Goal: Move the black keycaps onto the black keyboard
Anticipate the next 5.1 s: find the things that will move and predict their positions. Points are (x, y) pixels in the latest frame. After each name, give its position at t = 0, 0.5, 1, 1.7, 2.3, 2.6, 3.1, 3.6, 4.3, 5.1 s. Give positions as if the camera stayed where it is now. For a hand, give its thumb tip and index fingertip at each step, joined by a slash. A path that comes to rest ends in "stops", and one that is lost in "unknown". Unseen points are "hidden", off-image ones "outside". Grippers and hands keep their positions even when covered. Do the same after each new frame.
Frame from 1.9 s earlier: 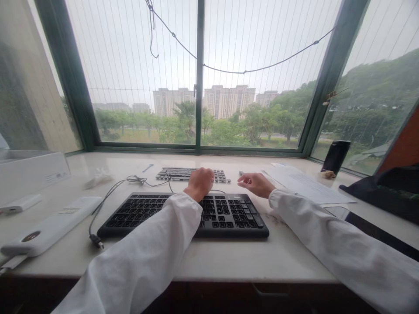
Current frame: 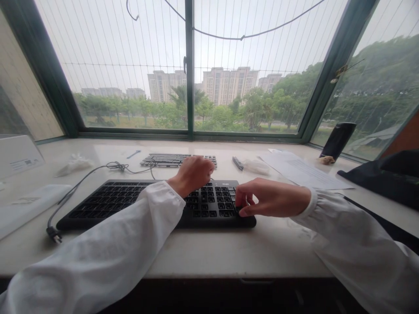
left hand: (205, 171)/(206, 177) (204, 172)/(206, 177) (204, 173)/(206, 178) (221, 180)/(208, 182) (242, 212)/(219, 192) (244, 212)/(220, 192) (242, 214)/(221, 192) (240, 214)/(224, 194) stops

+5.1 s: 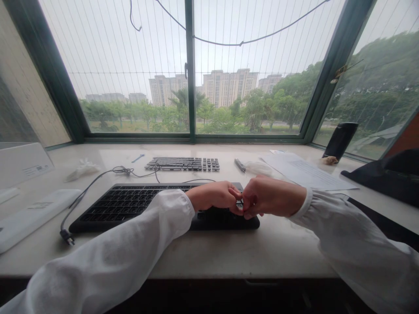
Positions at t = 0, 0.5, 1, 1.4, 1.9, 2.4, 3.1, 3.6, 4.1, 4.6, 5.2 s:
left hand: (243, 216)/(229, 197) (245, 218)/(228, 197) (230, 185)/(211, 175) (222, 179)/(207, 170) (218, 176)/(205, 169) (215, 174)/(202, 168) (205, 172)/(202, 175) (197, 169)/(200, 170) (198, 169)/(200, 169) stops
right hand: (247, 218)/(247, 217) (246, 218)/(247, 217) (245, 203)/(244, 203) (240, 211)/(240, 209) (235, 196)/(237, 196) (237, 189)/(240, 190) (242, 194)/(242, 194) (239, 175)/(243, 176) (218, 168)/(221, 168) (216, 172)/(218, 170) (218, 166)/(220, 167)

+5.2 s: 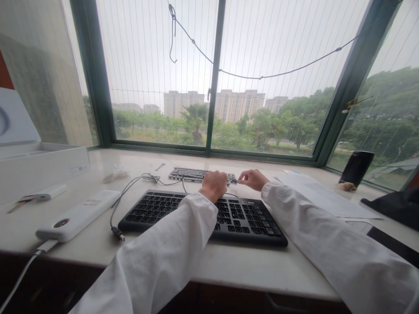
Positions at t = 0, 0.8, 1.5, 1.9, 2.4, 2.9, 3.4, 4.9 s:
wide black keycap: (237, 181) (251, 199) (263, 225) (262, 228) (263, 231) (261, 231) stops
left hand: (224, 184)/(225, 183) (250, 199)/(246, 199) (266, 225)/(259, 228) (262, 228)/(253, 226) (262, 233)/(253, 226) (260, 233)/(256, 228) (260, 234)/(258, 229) (260, 232)/(244, 218)
right hand: (239, 182)/(240, 182) (254, 200)/(254, 199) (271, 231)/(262, 226) (270, 235)/(258, 225) (269, 237)/(259, 226) (267, 234)/(264, 230) (267, 233)/(266, 233) (265, 229)/(261, 225)

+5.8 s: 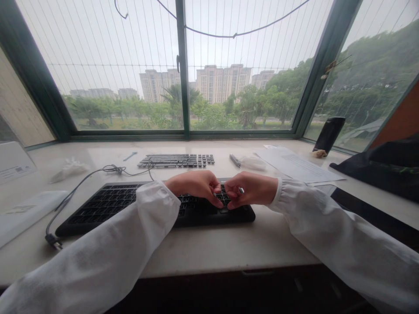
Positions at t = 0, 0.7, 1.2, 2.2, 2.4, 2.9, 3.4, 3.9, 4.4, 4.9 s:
small square black keycap: hidden hidden hidden (213, 162) (214, 161) (225, 177) (225, 190) (227, 199) stops
left hand: (224, 206)/(211, 194) (198, 172)/(195, 172) (190, 167)/(192, 168) (192, 166)/(195, 165) (191, 165)/(195, 165) (197, 173)/(202, 173) (225, 190)/(218, 191) (226, 202)/(223, 197) stops
right hand: (231, 209)/(241, 198) (229, 181)/(236, 176) (227, 169)/(229, 170) (214, 163)/(215, 162) (215, 161)/(216, 161) (226, 179)/(226, 177) (231, 200)/(229, 196) (229, 203)/(228, 201) stops

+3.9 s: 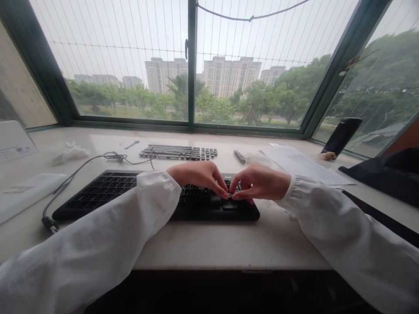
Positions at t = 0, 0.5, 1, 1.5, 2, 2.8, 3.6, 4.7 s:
left hand: (230, 198)/(226, 193) (231, 197)/(225, 193) (233, 198)/(227, 194) (233, 200)/(227, 195) (233, 201)/(226, 196) (206, 165)/(203, 165) (194, 158)/(196, 158) (200, 160)/(201, 159)
right hand: (232, 199)/(231, 198) (234, 199)/(231, 199) (234, 201)/(233, 199) (235, 198)/(234, 198) (234, 199)/(237, 198) (236, 189)/(235, 188) (217, 155)/(223, 157) (214, 161)/(219, 160)

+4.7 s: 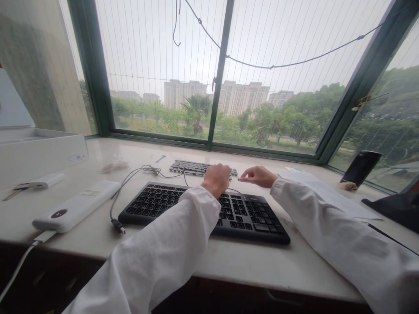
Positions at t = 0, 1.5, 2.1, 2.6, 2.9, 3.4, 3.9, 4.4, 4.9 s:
small square black keycap: (239, 180) (254, 219) stops
left hand: (228, 179)/(228, 179) (258, 220)/(249, 215) (259, 222)/(251, 215) (259, 221)/(248, 213) (257, 221)/(247, 213) (258, 223)/(248, 214) (232, 188)/(226, 185) (229, 183)/(222, 183) (230, 181)/(225, 179)
right hand: (240, 182)/(242, 181) (262, 224)/(259, 219) (260, 220)/(261, 219) (257, 220)/(262, 219) (257, 220)/(261, 218) (259, 222)/(262, 218) (258, 195)/(261, 195) (250, 184)/(250, 185) (234, 174)/(235, 172)

